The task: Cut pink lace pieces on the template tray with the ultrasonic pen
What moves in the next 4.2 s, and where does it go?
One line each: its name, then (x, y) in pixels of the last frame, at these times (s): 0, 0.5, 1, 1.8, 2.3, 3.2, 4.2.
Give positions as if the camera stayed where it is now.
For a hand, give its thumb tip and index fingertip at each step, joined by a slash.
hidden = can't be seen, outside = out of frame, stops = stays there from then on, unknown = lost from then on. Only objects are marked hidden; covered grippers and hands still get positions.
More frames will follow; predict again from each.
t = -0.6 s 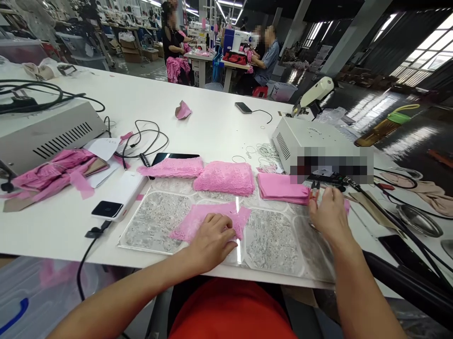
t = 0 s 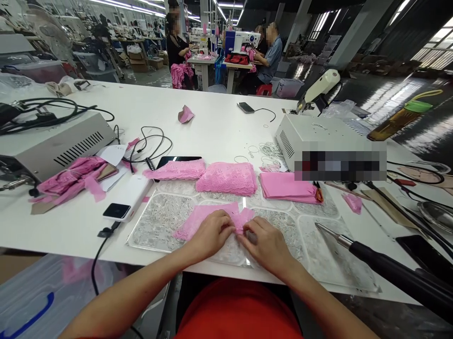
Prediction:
small pink lace strip: (246, 217) (249, 219) (249, 221) (250, 215) (251, 212) (252, 211) (253, 225)
left hand: (232, 227)/(232, 233) (238, 237)/(237, 230) (231, 224)/(233, 231) (234, 230)/(235, 235) (235, 228)/(233, 233) (235, 228)/(233, 234) (231, 234)/(237, 230)
right hand: (242, 233)/(245, 235) (251, 231)/(250, 237) (258, 229)/(255, 236) (245, 235)/(241, 239) (240, 233)/(237, 236) (239, 232)/(233, 233) (264, 236)/(253, 232)

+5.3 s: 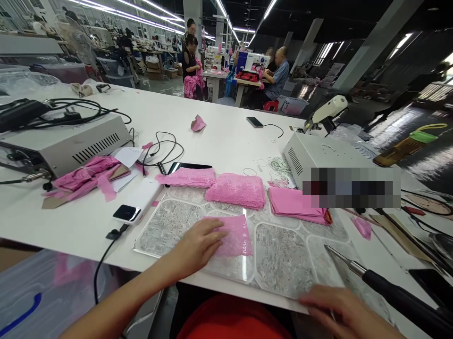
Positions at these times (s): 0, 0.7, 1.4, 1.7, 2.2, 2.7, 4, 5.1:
pink lace piece: (226, 234) (215, 233) stops
pink lace piece: hidden (230, 190) (235, 189) (236, 189) (238, 190) (259, 185) (321, 259) (318, 273)
left hand: (219, 242)/(228, 236) (210, 202)/(212, 197) (221, 194)/(220, 197) (222, 185)/(223, 190) (230, 180)/(232, 183) (240, 201)/(237, 202) (277, 268)/(280, 253) (286, 195)/(285, 199)
right hand: (310, 311)/(297, 309) (235, 197)/(234, 199) (237, 190)/(239, 197) (238, 187)/(242, 195) (234, 189)/(232, 179) (262, 175)/(260, 175) (324, 264)/(316, 256) (318, 214)/(313, 206)

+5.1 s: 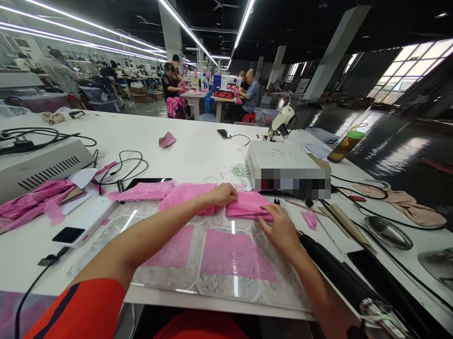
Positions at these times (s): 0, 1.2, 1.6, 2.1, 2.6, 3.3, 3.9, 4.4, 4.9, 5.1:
plain pink fabric piece: (248, 202) (235, 253) (238, 252) (239, 251) (241, 253) (240, 254) (237, 249) (229, 242) (186, 231) (176, 240)
left hand: (234, 200)/(232, 205) (216, 254)/(212, 264) (215, 250)/(212, 260) (214, 249)/(213, 260) (214, 252)/(209, 264) (211, 250)/(211, 259) (212, 248)/(211, 257) (219, 257)/(223, 249) (186, 232)/(187, 239) (172, 236)/(174, 242)
right hand: (261, 215)/(259, 208) (262, 271)/(256, 266) (268, 261)/(266, 263) (270, 258)/(269, 264) (281, 265)/(280, 275) (280, 266)/(277, 265) (266, 260)/(260, 258) (237, 232)/(233, 232) (202, 238)/(202, 240) (193, 257)/(196, 257)

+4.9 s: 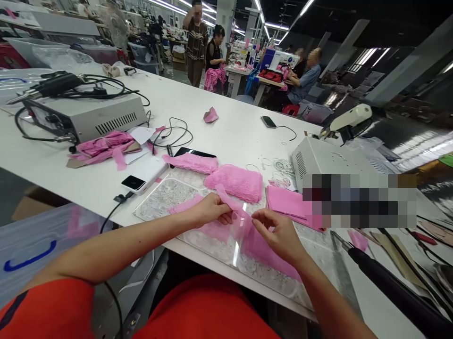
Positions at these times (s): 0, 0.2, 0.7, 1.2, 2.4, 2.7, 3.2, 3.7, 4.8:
plain pink fabric piece: (236, 209) (222, 213) (207, 215) (205, 214) (205, 217) (206, 218) (205, 218) (207, 216) (217, 203)
left hand: (237, 210)/(236, 216) (224, 209)/(223, 215) (199, 210)/(201, 210) (187, 205)/(198, 201) (194, 207)/(199, 202) (196, 204)/(205, 199) (201, 197)/(202, 199) (197, 208)/(203, 201) (251, 240)/(247, 243)
right hand: (253, 221)/(251, 222) (238, 234)/(239, 234) (233, 232)/(232, 237) (231, 233)/(230, 239) (235, 222)/(229, 216) (237, 219)/(231, 212) (235, 219)/(229, 213) (234, 219)/(226, 214) (310, 262)/(303, 255)

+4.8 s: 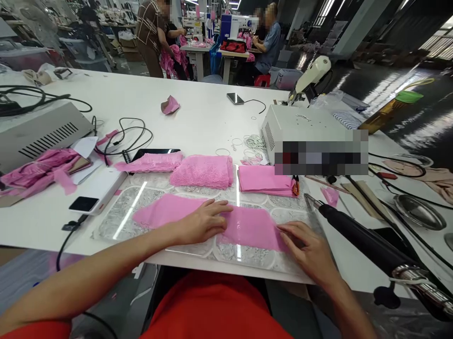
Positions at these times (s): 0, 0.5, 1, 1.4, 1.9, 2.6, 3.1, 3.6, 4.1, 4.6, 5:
black ultrasonic pen: (352, 232) (352, 232) (352, 232) (352, 232) (352, 232) (352, 232) (352, 232) (352, 232) (352, 232) (362, 239) (373, 231)
left hand: (223, 230)/(222, 233) (226, 239)/(244, 227) (221, 229)/(240, 219) (228, 230)/(245, 221) (235, 237)/(253, 231) (250, 240)/(265, 238) (253, 234)/(269, 235) (251, 231)/(267, 234) (251, 227)/(268, 232) stops
right hand: (283, 234)/(276, 229) (291, 245)/(280, 237) (290, 241)/(279, 235) (309, 250)/(294, 240) (309, 260)/(290, 250) (309, 259)/(293, 247) (325, 255)/(320, 248) (310, 261)/(295, 247) (308, 260)/(291, 245) (334, 244)/(352, 231) (364, 225)/(376, 216)

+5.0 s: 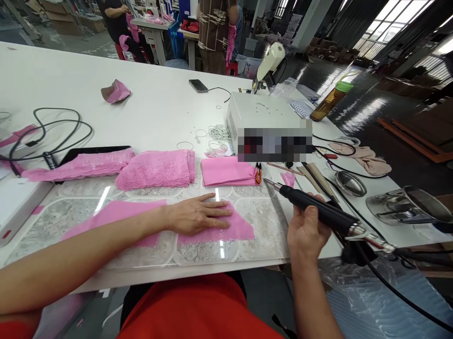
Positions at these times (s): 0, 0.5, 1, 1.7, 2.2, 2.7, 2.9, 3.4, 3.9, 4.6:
black ultrasonic pen: (317, 209) (354, 240) (336, 236) (333, 237) (279, 243) (162, 279) (144, 281) (130, 281) (131, 289) (74, 295)
left hand: (212, 224)/(231, 229) (211, 223)/(230, 228) (210, 223)/(230, 228) (212, 224)/(229, 227) (169, 233)/(190, 235) (159, 241)/(185, 245) (160, 241)/(184, 246) (160, 241)/(185, 246) (155, 237)/(178, 230) (139, 260)/(156, 232)
right hand: (310, 206)/(319, 196) (381, 238)/(342, 218) (354, 238)/(324, 222) (351, 240)/(320, 222) (321, 237)/(299, 220) (238, 244)/(221, 222) (229, 246)/(212, 224) (220, 247)/(208, 228) (226, 249)/(210, 226) (195, 247)/(177, 228)

